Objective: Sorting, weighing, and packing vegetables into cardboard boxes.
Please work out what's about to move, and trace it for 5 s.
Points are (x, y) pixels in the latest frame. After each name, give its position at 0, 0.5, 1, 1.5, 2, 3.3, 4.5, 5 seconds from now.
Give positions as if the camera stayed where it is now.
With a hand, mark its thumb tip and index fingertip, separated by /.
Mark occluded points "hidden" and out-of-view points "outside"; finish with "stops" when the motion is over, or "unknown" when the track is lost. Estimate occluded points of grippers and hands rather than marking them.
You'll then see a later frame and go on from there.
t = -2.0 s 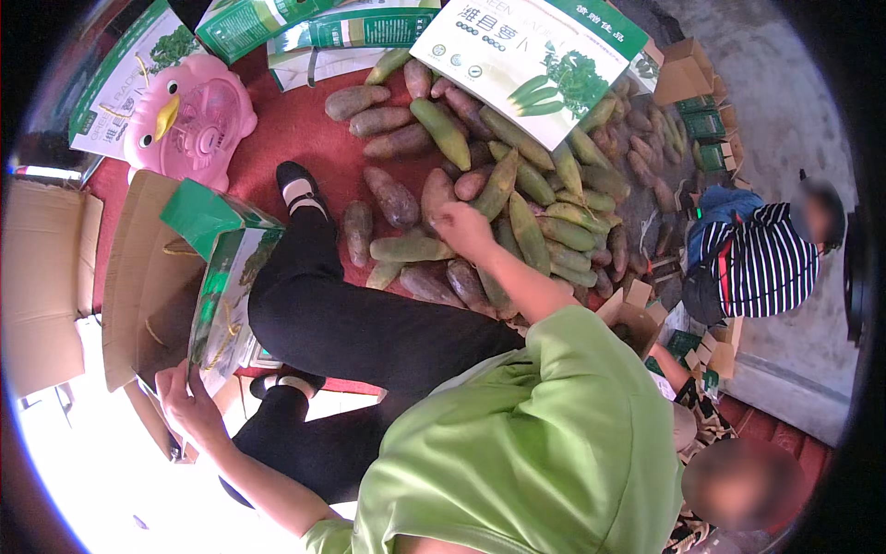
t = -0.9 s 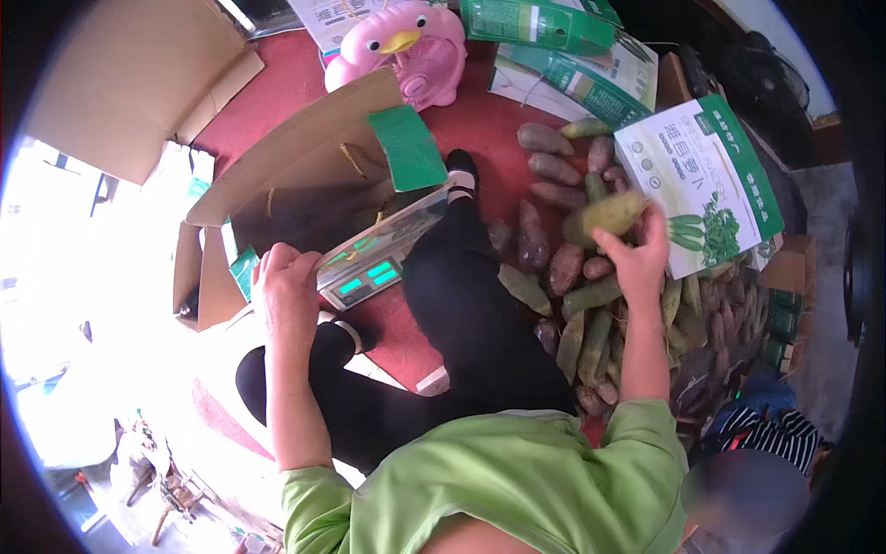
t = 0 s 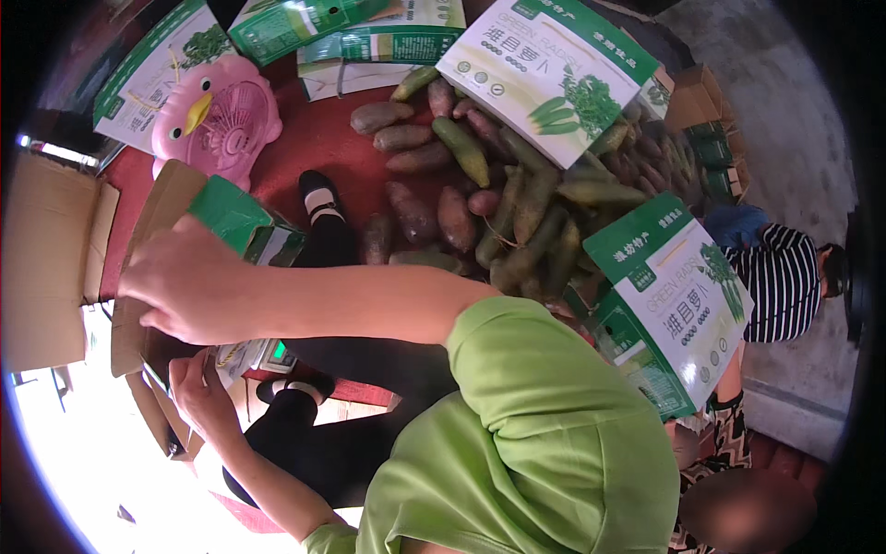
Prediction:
green and white cardboard radish box: (194, 270) (209, 276) (209, 275) (197, 285) (190, 302) (197, 285) (199, 298) (190, 303)
long green radish: (599, 191) (599, 191) (599, 191) (577, 188) (319, 189) hidden hidden hidden
green radish with a thin root: hidden hidden hidden hidden hidden (533, 202) (533, 202) (530, 184)
right hand: (164, 330)/(147, 298) (444, 255)/(440, 240) (566, 211)/(558, 193) (557, 205)/(554, 185) (500, 144)/(528, 66) (443, 234)/(442, 223) (523, 241)/(520, 236) (545, 171)/(544, 164)

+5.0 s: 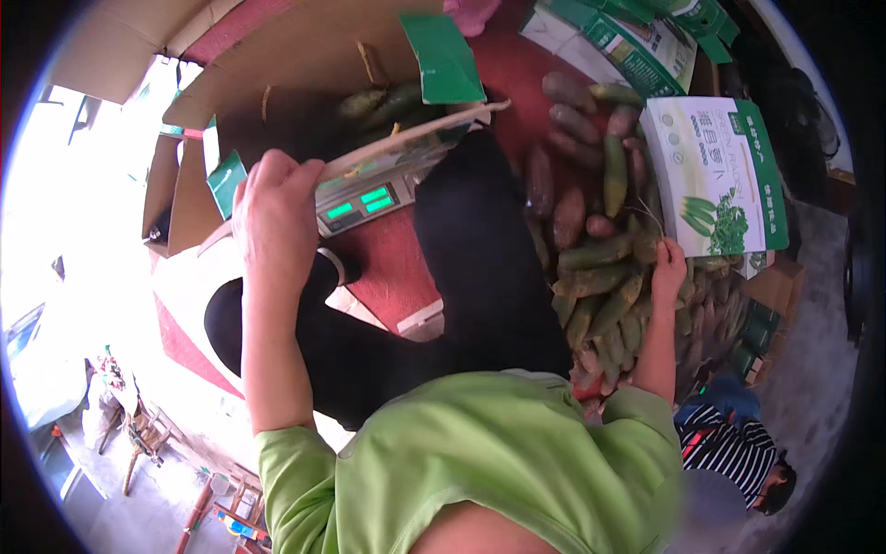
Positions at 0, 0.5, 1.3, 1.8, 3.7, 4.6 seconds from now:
green and white cardboard radish box: (332, 104) (324, 97) (320, 115) (352, 95) (317, 118) (348, 119)
green radish with a thin root: (645, 244) (642, 139) (295, 143) (356, 110) (356, 110) hidden
left hand: (308, 184)/(318, 168) (308, 215)/(316, 185) (295, 205)/(305, 174) (295, 179)/(303, 161) (306, 182)/(301, 154) (289, 176)/(286, 146)
right hand: (662, 245)/(664, 239) (724, 172)/(714, 155) (300, 61)/(314, 42) (565, 231)/(566, 221) unknown

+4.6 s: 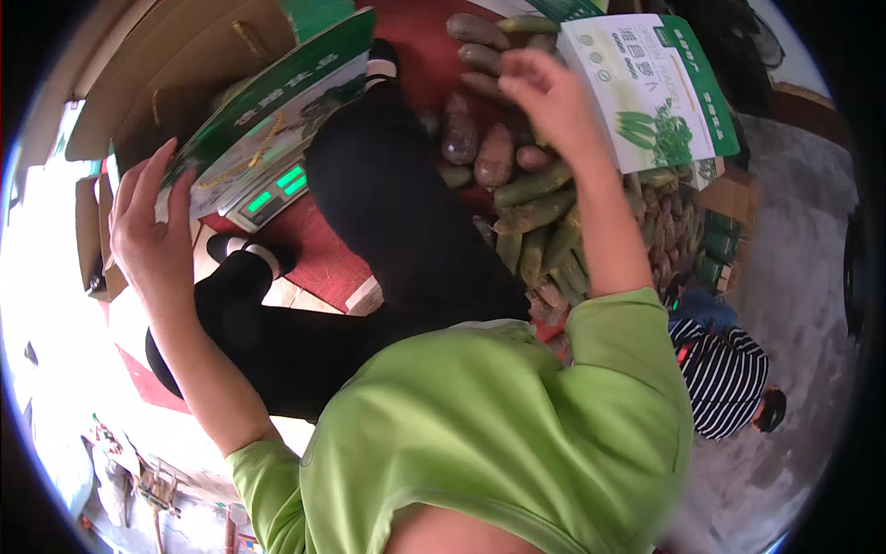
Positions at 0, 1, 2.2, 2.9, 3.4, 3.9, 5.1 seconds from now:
green and white cardboard radish box: (228, 97) (212, 99) (169, 111) (177, 119) (190, 119) (236, 79) (209, 93)
plump green radish: hidden (592, 228) outside (239, 90) (239, 90) (239, 90) hidden
left hand: (181, 173)/(172, 144) (189, 163)/(173, 136) (195, 164)/(185, 158) (182, 165)/(166, 143) (186, 165)/(171, 145) (172, 173)/(161, 151) (118, 197)/(145, 193)
right hand: (502, 85)/(503, 64) (565, 218)/(590, 214) unknown

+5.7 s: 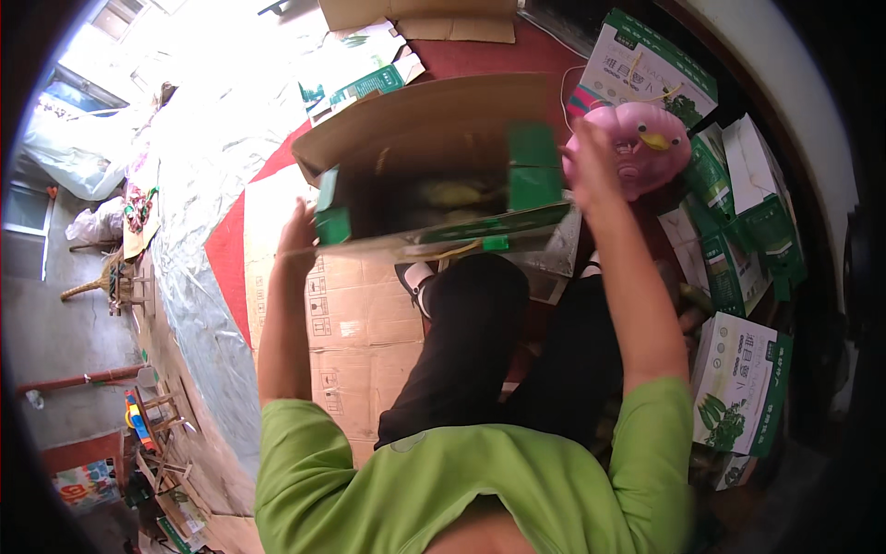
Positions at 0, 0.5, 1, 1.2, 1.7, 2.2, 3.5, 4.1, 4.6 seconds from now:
green and white cardboard radish box: (436, 180) (276, 324) (330, 384) stops
green and white cardboard radish box: (741, 385) (741, 385) (741, 385) (741, 385) (741, 385) (741, 385) (673, 360) (726, 356) (609, 161)
left hand: (297, 200)/(329, 204) (211, 349)/(236, 350) (231, 389)/(247, 392) (213, 359)/(223, 358) (296, 215)/(302, 194) (572, 238)/(580, 231) (568, 235)/(569, 225) (573, 246)/(578, 236) (554, 252)/(564, 230)
right hand: (576, 119)/(569, 122) (354, 229)/(378, 225) (325, 267)/(341, 265) (346, 209)/(346, 217) (713, 297)/(704, 288) (687, 445)/(689, 445) (691, 418)/(676, 414) (754, 391)/(743, 395) (630, 260)/(638, 257)

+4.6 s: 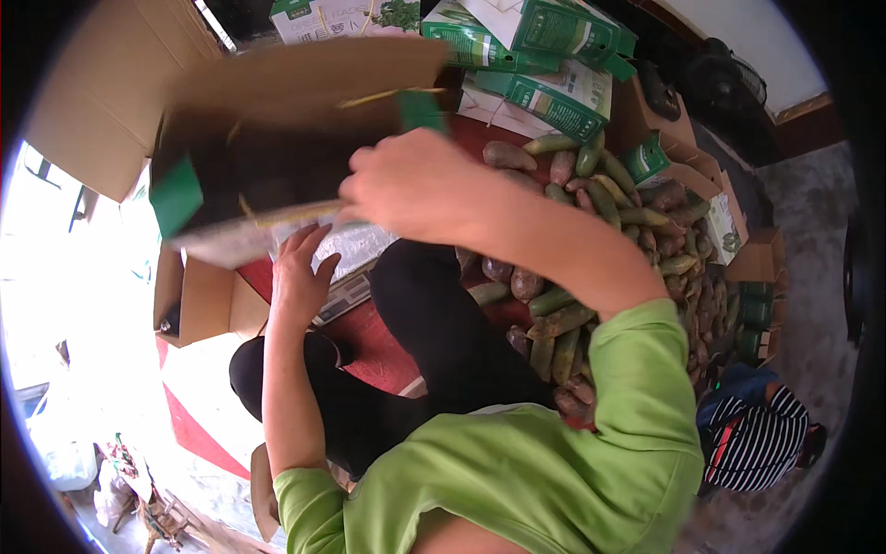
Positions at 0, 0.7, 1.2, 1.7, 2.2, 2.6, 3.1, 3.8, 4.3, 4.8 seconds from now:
green and white cardboard radish box: (305, 145) (298, 211) (312, 209) (312, 208) (316, 207) (315, 201) (319, 205) (307, 204) (306, 196) (303, 214)
green radish with a pale yellow end: (487, 292) (487, 292) (487, 292) (487, 292) (487, 292) (484, 287) (485, 278) (554, 155) (287, 172) hidden
left hand: (333, 256)/(328, 230) (326, 287)/(324, 283) (279, 281)/(278, 245) (288, 271)/(289, 257) (282, 283)/(293, 254) (285, 288)/(294, 260) (288, 288)/(295, 258) (291, 286)/(299, 261) (289, 286)/(297, 260) (288, 273)/(296, 255)
right hand: (360, 219)/(378, 203) (324, 253)/(329, 246) (467, 224)/(469, 204) (536, 284)/(538, 275) (456, 308)/(456, 307) (443, 313)/(442, 310) (467, 302)/(460, 285) (560, 168)/(590, 145) (282, 202)/(274, 166) (435, 183)/(442, 157)

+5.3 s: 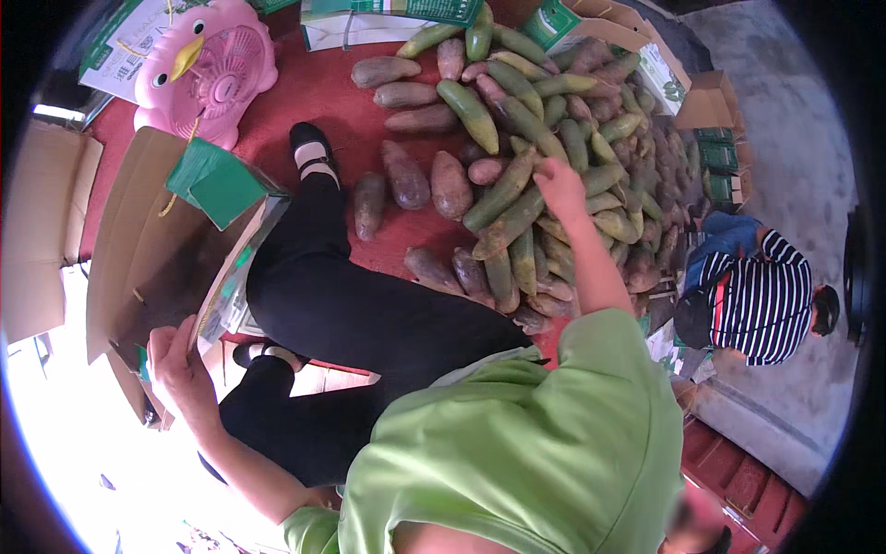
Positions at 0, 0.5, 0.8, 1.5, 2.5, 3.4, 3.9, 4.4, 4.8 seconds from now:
green and white cardboard radish box: (187, 249) (189, 246) (183, 244) (168, 278) (163, 271) (185, 242) (189, 241) (183, 241) (168, 255)
long green radish with a brown end: (509, 223) (509, 223) (511, 220) (428, 144) hidden hidden hidden hidden hidden
right hand: (536, 175)/(541, 167) (511, 244)/(500, 222) (510, 233)/(495, 221) (484, 143)/(498, 101) (179, 213)/(159, 174) (461, 239)/(462, 231) (522, 207)/(521, 197) (558, 208)/(557, 201) (560, 208)/(558, 191)

